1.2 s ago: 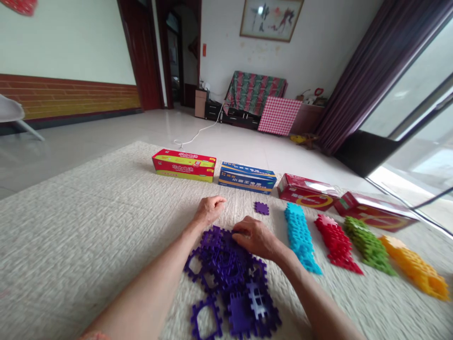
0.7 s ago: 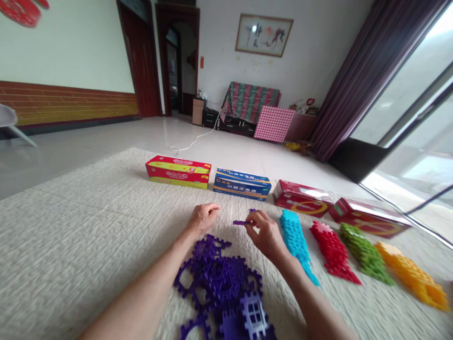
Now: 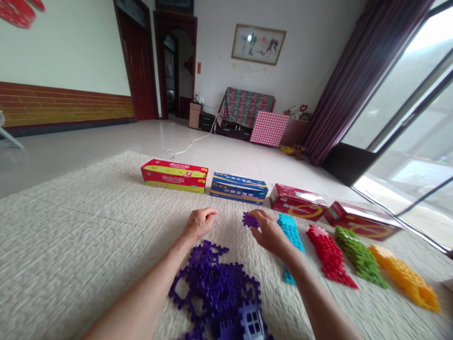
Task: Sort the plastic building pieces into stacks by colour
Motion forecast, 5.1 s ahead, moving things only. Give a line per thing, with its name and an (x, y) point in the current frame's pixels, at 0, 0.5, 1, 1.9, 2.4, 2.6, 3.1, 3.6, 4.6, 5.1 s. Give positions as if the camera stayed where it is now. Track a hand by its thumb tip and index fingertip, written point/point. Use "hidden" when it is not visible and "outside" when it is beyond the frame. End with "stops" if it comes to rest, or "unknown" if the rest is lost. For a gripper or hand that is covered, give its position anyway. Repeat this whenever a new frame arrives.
purple window tile: hidden hidden hidden (215, 243) (251, 218) stops
purple window tile: hidden hidden hidden hidden hidden hidden hidden hidden (246, 243) (247, 255)
right hand: (255, 229)/(247, 218) (255, 227)/(245, 216) (224, 252)/(221, 248) (227, 249)/(221, 240) (260, 224)/(251, 213) (260, 226)/(249, 209) (258, 225)/(247, 208) (251, 264)/(241, 257) (252, 244)/(250, 244) (253, 268)/(246, 252)

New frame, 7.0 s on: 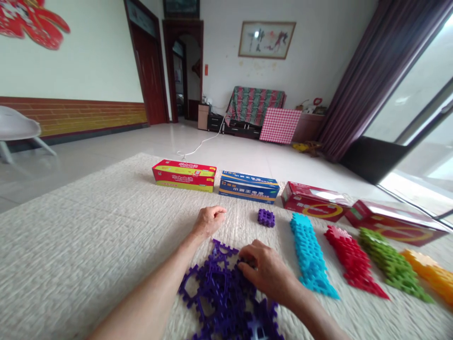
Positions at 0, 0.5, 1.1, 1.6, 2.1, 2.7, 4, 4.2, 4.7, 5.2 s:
solid purple square tile: (243, 263) (244, 265) (255, 239) (255, 250) (267, 212) stops
purple open frame tile: hidden hidden hidden hidden hidden hidden (262, 252) (263, 252) (266, 222) (266, 223)
right hand: (244, 263)/(242, 264) (249, 262)/(243, 268) (268, 242)/(264, 246) (259, 264)/(258, 253) (271, 219)/(266, 212) (256, 260)/(249, 262) (275, 261)/(263, 246) (270, 263)/(260, 250) (271, 231)/(264, 216) (254, 252)/(248, 250)

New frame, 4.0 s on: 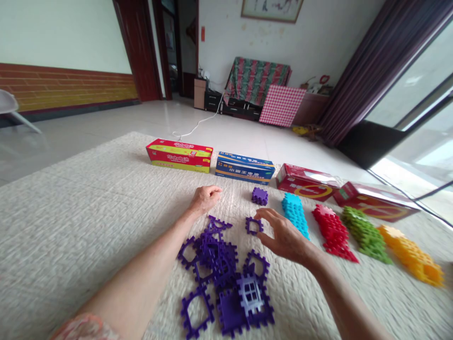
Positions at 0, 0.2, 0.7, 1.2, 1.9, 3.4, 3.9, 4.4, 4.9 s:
purple open frame tile: (254, 226) (255, 226) (259, 201) (260, 201) (260, 201) hidden hidden hidden hidden
right hand: (265, 233)/(255, 221) (261, 235)/(252, 224) (263, 208)/(258, 195) (247, 226)/(242, 225) (235, 244)/(232, 249) (264, 213)/(260, 197) (250, 217)/(245, 210) (220, 245)/(216, 242) (246, 220)/(246, 221)

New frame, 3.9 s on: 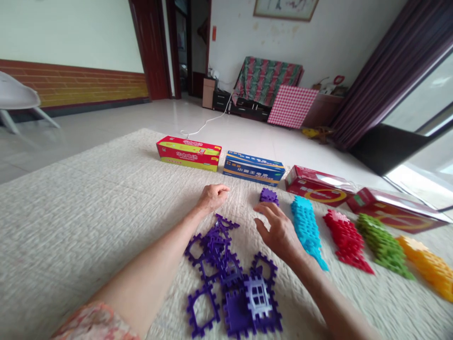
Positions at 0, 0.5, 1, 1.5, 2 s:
purple open frame tile: hidden hidden (242, 222) (250, 233) (267, 207)
right hand: (258, 219)/(253, 211) (227, 245)/(223, 241) (255, 221)/(254, 222) (262, 242)/(253, 229) (270, 215)/(267, 199)

